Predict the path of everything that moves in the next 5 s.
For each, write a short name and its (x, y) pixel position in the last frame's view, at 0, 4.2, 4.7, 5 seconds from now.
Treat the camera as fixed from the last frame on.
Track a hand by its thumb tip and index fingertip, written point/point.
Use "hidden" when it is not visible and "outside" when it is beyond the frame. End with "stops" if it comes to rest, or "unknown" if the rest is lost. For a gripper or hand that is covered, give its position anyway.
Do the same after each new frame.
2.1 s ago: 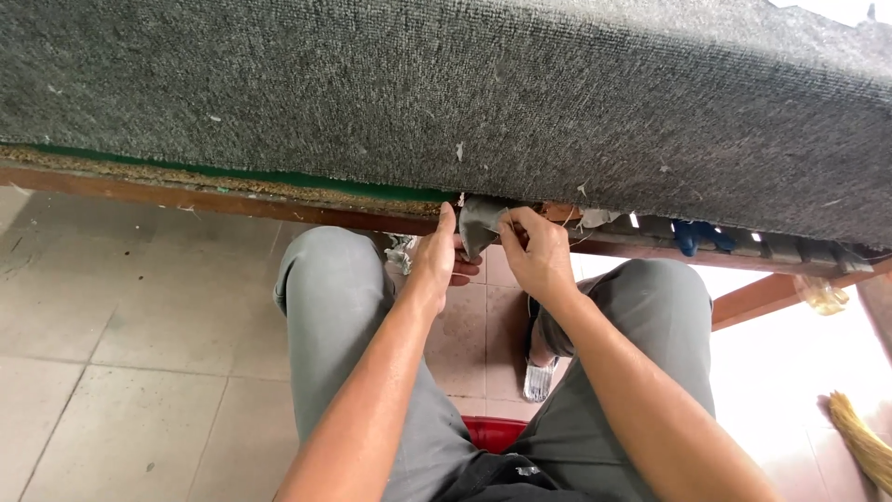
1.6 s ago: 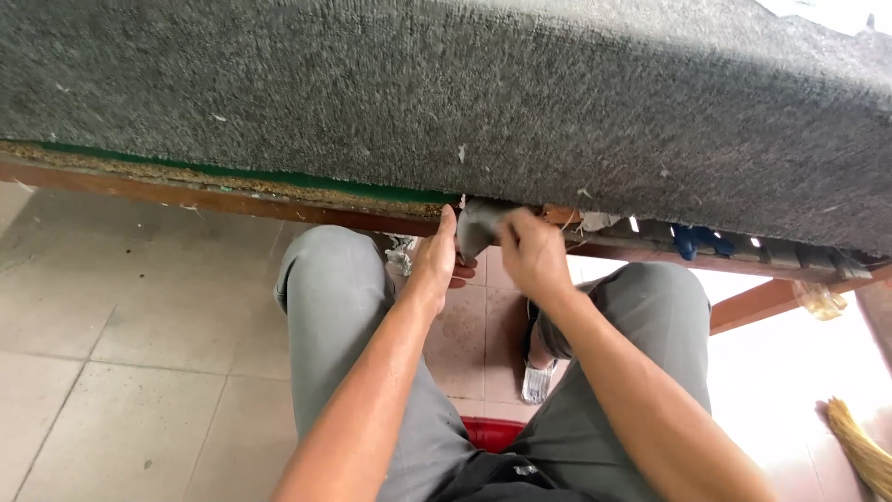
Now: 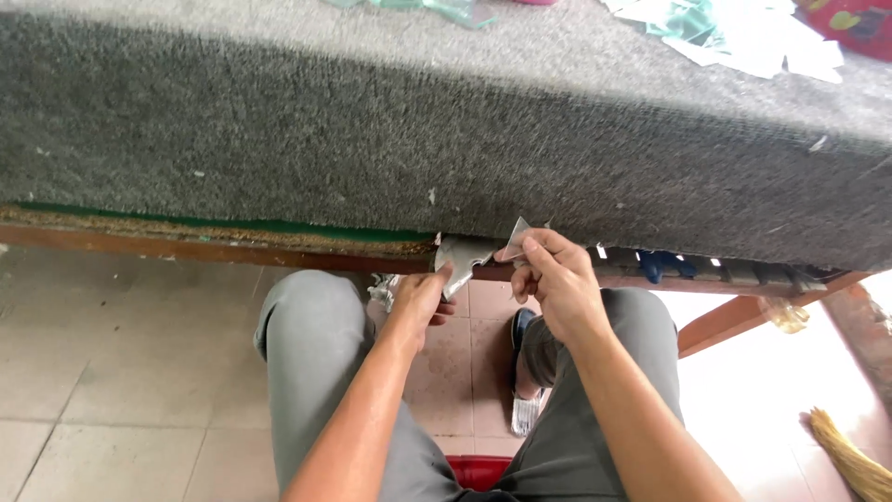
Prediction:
small triangular glass piece: (517, 241) hidden outside outside
right hand: (529, 240)/(516, 241) outside outside outside

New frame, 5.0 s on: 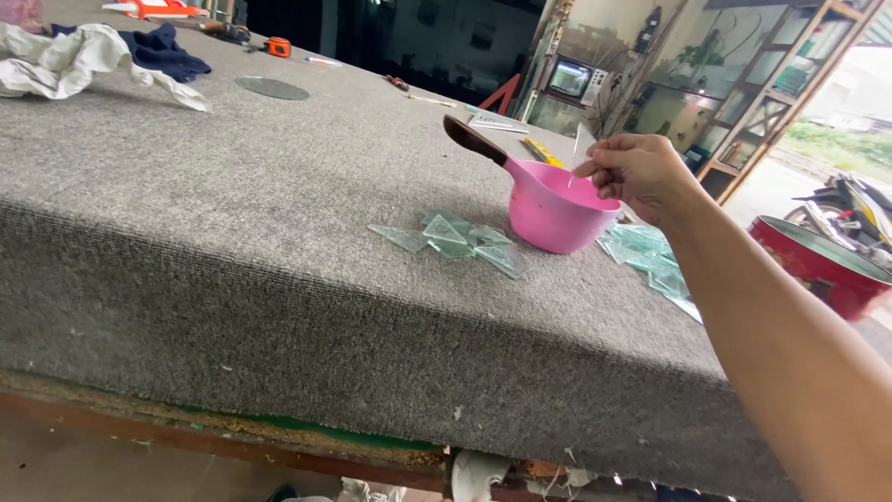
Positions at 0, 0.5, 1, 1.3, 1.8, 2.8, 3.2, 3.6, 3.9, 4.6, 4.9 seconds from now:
small triangular glass piece: (581, 151) (549, 433) (481, 478) hidden hidden hidden hidden hidden (491, 476) (496, 472) (473, 481)
grey sandpaper sheet: (475, 474) (461, 479) (448, 475) (447, 474) (445, 482) (447, 485) (446, 482) (450, 486) (450, 479) stops
right hand: (595, 156)/(590, 157) (557, 443)/(561, 429) (496, 487)/(484, 486) outside outside/(455, 482) (504, 498)/(493, 485) (494, 501)/(478, 494) (482, 495)/(475, 477) (492, 483)/(494, 467) (497, 469)/(506, 465) (472, 482)/(479, 474)

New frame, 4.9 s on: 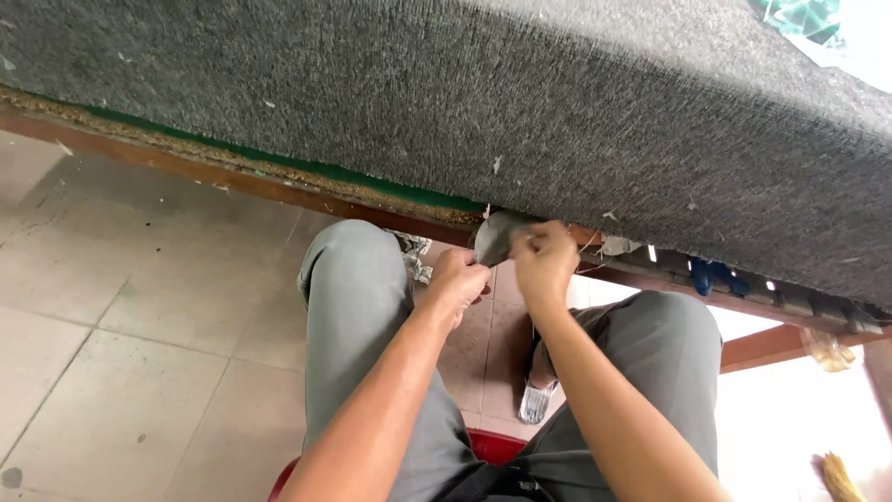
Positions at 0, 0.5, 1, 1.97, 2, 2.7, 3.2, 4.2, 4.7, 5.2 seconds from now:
small triangular glass piece: (516, 238) (531, 233) (502, 247) (512, 256) (516, 252) (528, 241) (513, 242) hidden hidden (506, 244)
right hand: (515, 238)/(522, 234) (540, 243)/(545, 238) (518, 257)/(509, 260) (528, 248)/(527, 250) (526, 247)/(524, 251) (532, 252)/(531, 256) (520, 254)/(524, 251) (527, 265)/(515, 245) (539, 262)/(525, 238) (521, 275)/(502, 253)

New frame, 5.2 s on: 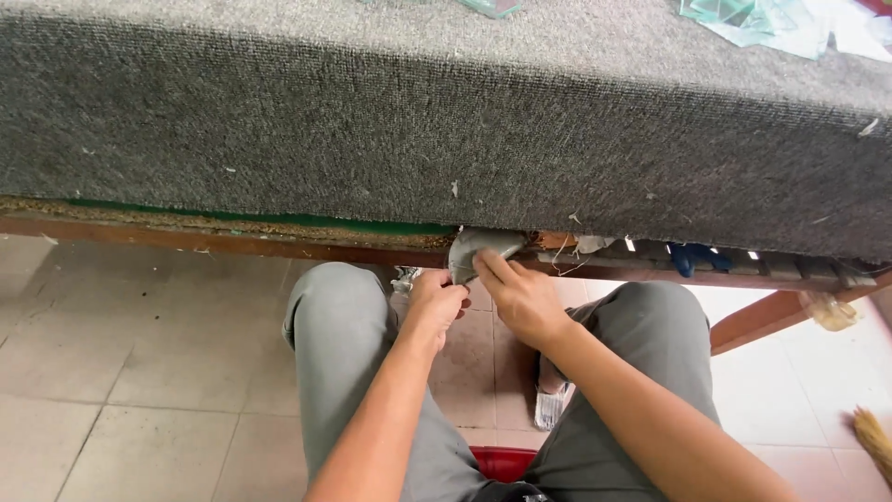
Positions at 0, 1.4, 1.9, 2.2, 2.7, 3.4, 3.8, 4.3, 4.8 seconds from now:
small triangular glass piece: (481, 258) (504, 248) (483, 257) (507, 257) (514, 241) (498, 252) (495, 255) hidden hidden
right hand: (500, 286)/(478, 268) (511, 271)/(501, 250) (499, 284)/(482, 266) (510, 263)/(510, 254) (519, 254)/(522, 247) (505, 259)/(495, 253) (498, 269)/(486, 255) (522, 265)/(513, 242) (497, 272)/(483, 255)

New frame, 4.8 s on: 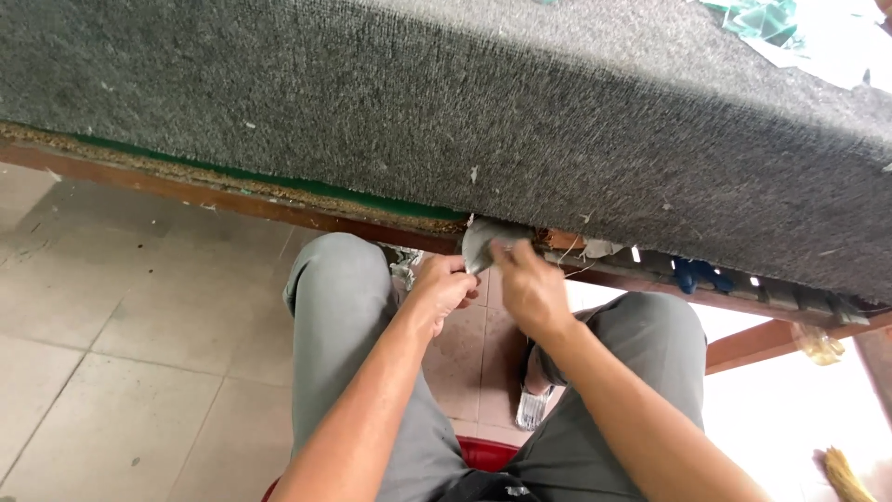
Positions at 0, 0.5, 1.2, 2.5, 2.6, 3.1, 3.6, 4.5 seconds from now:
left hand: (470, 286)/(481, 278) (469, 287)/(480, 279) (471, 285)/(481, 277) (469, 286)/(481, 279) (471, 285)/(481, 278) (478, 279)/(472, 267) (458, 279)/(463, 286) (467, 287)/(474, 283)
right hand: (504, 266)/(492, 247) (506, 268)/(489, 247) (524, 259)/(518, 236) (513, 259)/(511, 242) (509, 259)/(517, 240) (526, 245)/(523, 239) (474, 254)/(475, 246) (485, 254)/(490, 243)

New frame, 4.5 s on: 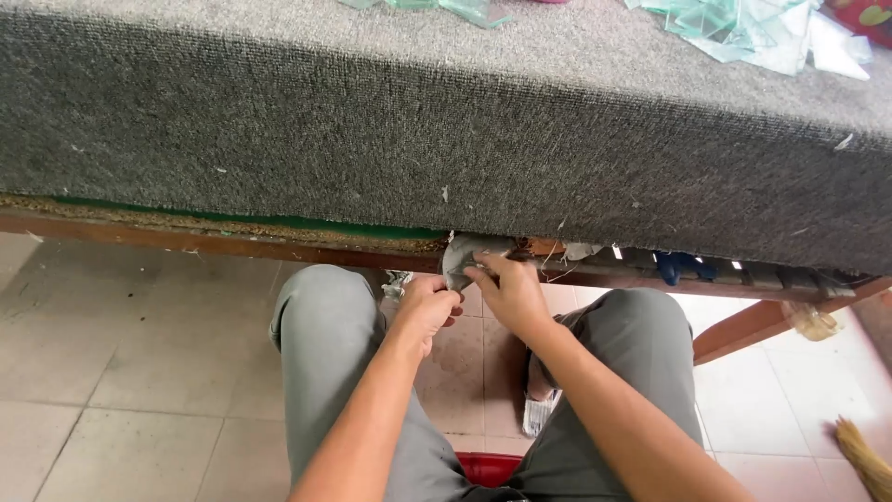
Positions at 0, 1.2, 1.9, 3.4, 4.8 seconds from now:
small triangular glass piece: (477, 264) (492, 256) (497, 250) (481, 270) (491, 251)
right hand: (471, 268)/(475, 257) (493, 259)/(505, 261) (505, 254)/(508, 266) (488, 280)/(480, 274) (502, 260)/(489, 251)

